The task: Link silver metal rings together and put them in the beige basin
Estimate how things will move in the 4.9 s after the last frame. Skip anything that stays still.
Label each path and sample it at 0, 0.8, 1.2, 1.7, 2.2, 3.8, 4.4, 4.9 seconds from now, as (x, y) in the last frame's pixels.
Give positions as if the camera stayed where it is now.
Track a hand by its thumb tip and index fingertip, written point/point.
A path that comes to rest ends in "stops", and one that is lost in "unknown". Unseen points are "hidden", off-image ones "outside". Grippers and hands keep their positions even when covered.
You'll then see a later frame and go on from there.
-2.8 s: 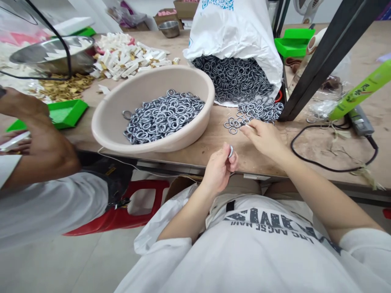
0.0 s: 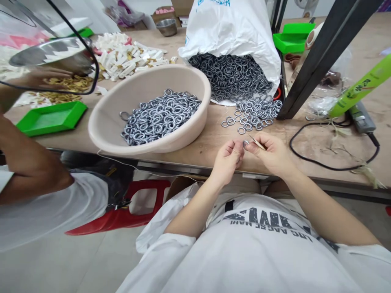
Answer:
small knife with pale handle: (258, 143) (254, 148) (261, 144) (252, 159) (242, 127) (255, 137) (257, 140) (268, 149)
bunch of silver rings: (239, 156) (244, 161) (248, 158) (245, 157) (224, 156) hidden hidden hidden
bunch of silver rings: hidden hidden hidden hidden hidden hidden (234, 123) (258, 147)
left hand: (244, 141)/(244, 150) (246, 143)/(246, 159) (244, 142)/(246, 162) (242, 144)/(244, 164) (223, 138)/(229, 142) unknown
right hand: (246, 145)/(251, 151) (247, 153)/(252, 150) (251, 148)/(252, 151) (251, 155)/(263, 165) (242, 130)/(244, 130) (255, 137)/(261, 149) (257, 140)/(262, 152) (255, 151)/(256, 146)

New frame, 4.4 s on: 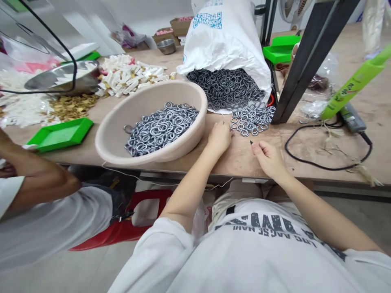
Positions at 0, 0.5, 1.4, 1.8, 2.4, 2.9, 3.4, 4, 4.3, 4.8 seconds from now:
small knife with pale handle: (253, 145) (263, 153) (252, 159) (241, 131) (251, 144) (244, 159) (252, 139) (230, 130) (247, 155) (245, 150)
bunch of silver rings: (232, 130) (253, 151) (248, 154) (239, 168) (242, 155) (238, 155) (239, 161) (214, 161) (237, 157) (236, 162)
left hand: (232, 131)/(231, 130) (254, 148)/(253, 157) (249, 148)/(245, 160) (240, 163)/(244, 171) (239, 146)/(241, 157) (237, 143)/(237, 160) (237, 148)/(236, 165) (209, 143)/(219, 150) (235, 146)/(237, 154) (235, 149)/(236, 163)
right hand: (252, 145)/(259, 156) (250, 156)/(251, 151) (248, 163)/(255, 171) (237, 134)/(242, 136) (240, 147)/(243, 152) (242, 159)/(249, 165) (247, 143)/(254, 153) (226, 135)/(227, 137) (238, 157)/(239, 155) (241, 155)/(244, 160)

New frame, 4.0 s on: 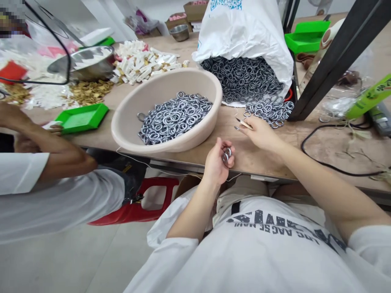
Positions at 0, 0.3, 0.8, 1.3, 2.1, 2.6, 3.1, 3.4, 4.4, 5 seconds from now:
small knife with pale handle: (244, 124) (262, 152) (261, 147) (271, 132) (274, 144) (269, 153) (267, 159) (276, 136) (269, 152) (261, 161)
bunch of silver rings: (227, 155) (252, 153) (251, 158) (255, 169) (257, 154) (257, 159) (259, 159) (261, 166) (256, 164) (254, 165)
left hand: (223, 136)/(232, 144) (251, 141)/(251, 150) (251, 144)/(250, 160) (256, 150)/(254, 167) (254, 141)/(259, 149) (259, 144)/(260, 158) (262, 148)/(259, 160) (264, 152)/(260, 167) (260, 146)/(259, 159) (256, 143)/(256, 159)
right hand: (239, 129)/(240, 131) (252, 153)/(253, 151) (258, 151)/(259, 157) (268, 133)/(272, 143) (264, 142)/(263, 148) (259, 156)/(258, 144) (264, 161)/(265, 165) (273, 139)/(272, 147) (260, 153)/(260, 148) (257, 164)/(266, 169)

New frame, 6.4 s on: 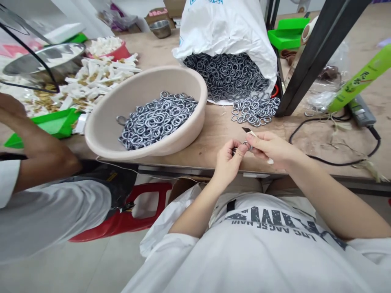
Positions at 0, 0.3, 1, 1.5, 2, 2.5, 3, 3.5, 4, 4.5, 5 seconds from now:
small knife with pale handle: (251, 133) (257, 140) (254, 142) (236, 116) (259, 141) (255, 152) (250, 155) (253, 126) (261, 116) (263, 139) (254, 145)
bunch of silver rings: (237, 151) (242, 153) (247, 163) (225, 160) (243, 161) (244, 157) (244, 159) (245, 160) (229, 155) (244, 151) (245, 163)
left hand: (247, 144)/(244, 152) (243, 143)/(244, 156) (249, 152)/(246, 167) (228, 143)/(233, 146) (248, 143)/(251, 154) (245, 146)/(245, 158) (244, 147)/(244, 159) (247, 155)/(247, 166) (231, 138)/(234, 145) (243, 144)/(247, 149) (249, 146)/(250, 159)
right hand: (244, 135)/(250, 150) (245, 142)/(245, 143) (252, 144)/(262, 156) (239, 118)/(240, 119) (248, 141)/(247, 146) (252, 152)/(257, 158) (249, 158)/(264, 167) (250, 127)/(257, 133) (250, 118)/(253, 124) (251, 142)/(251, 148) (245, 150)/(246, 147)

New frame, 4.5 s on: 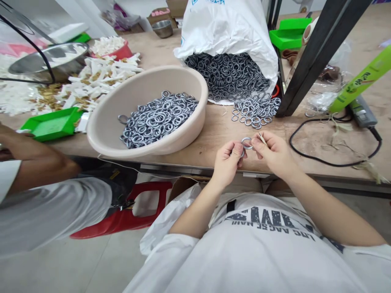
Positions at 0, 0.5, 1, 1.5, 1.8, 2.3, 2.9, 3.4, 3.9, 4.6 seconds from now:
small knife with pale handle: (262, 139) (254, 145) (250, 154) (248, 147) (255, 119) (259, 144) (262, 139) (249, 156) (251, 121) (266, 137)
bunch of silver rings: (243, 151) (244, 163) (240, 164) (238, 169) (232, 162) (245, 153) (242, 163) (241, 162) hidden hidden
left hand: (242, 144)/(246, 149) (248, 146)/(249, 159) (247, 148)/(244, 159) (245, 151)/(245, 163) (236, 150)/(241, 148) (240, 144)/(247, 152) (243, 145)/(245, 159) (242, 146)/(243, 158) unknown
right hand: (250, 142)/(251, 148) (245, 150)/(245, 147) (246, 159)/(257, 167) (240, 147)/(245, 148) (252, 120)/(258, 121) (246, 144)/(250, 150) (253, 142)/(251, 148) (245, 159)/(257, 167) (246, 127)/(251, 125) (258, 137)/(255, 141)

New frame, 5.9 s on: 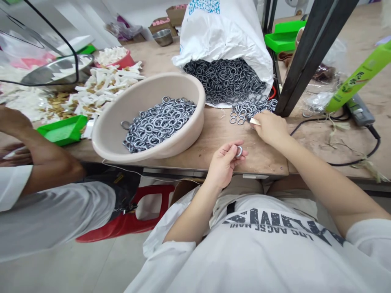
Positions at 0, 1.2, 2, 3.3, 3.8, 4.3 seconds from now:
small knife with pale handle: (255, 122) (246, 159) (256, 126) (265, 123) (255, 148) (262, 150)
bunch of silver rings: (239, 151) (241, 156) (232, 155) (238, 161) (245, 160) (249, 155)
left hand: (239, 145)/(243, 143) (238, 146)/(239, 161) (233, 143)/(238, 143) (241, 150)/(243, 160) (241, 142)/(247, 152) (249, 147)/(249, 158)
right hand: (251, 125)/(254, 124) (244, 165)/(253, 169) (250, 130)/(254, 132) (260, 127)/(266, 123) (249, 148)/(249, 149) (251, 156)/(253, 147)

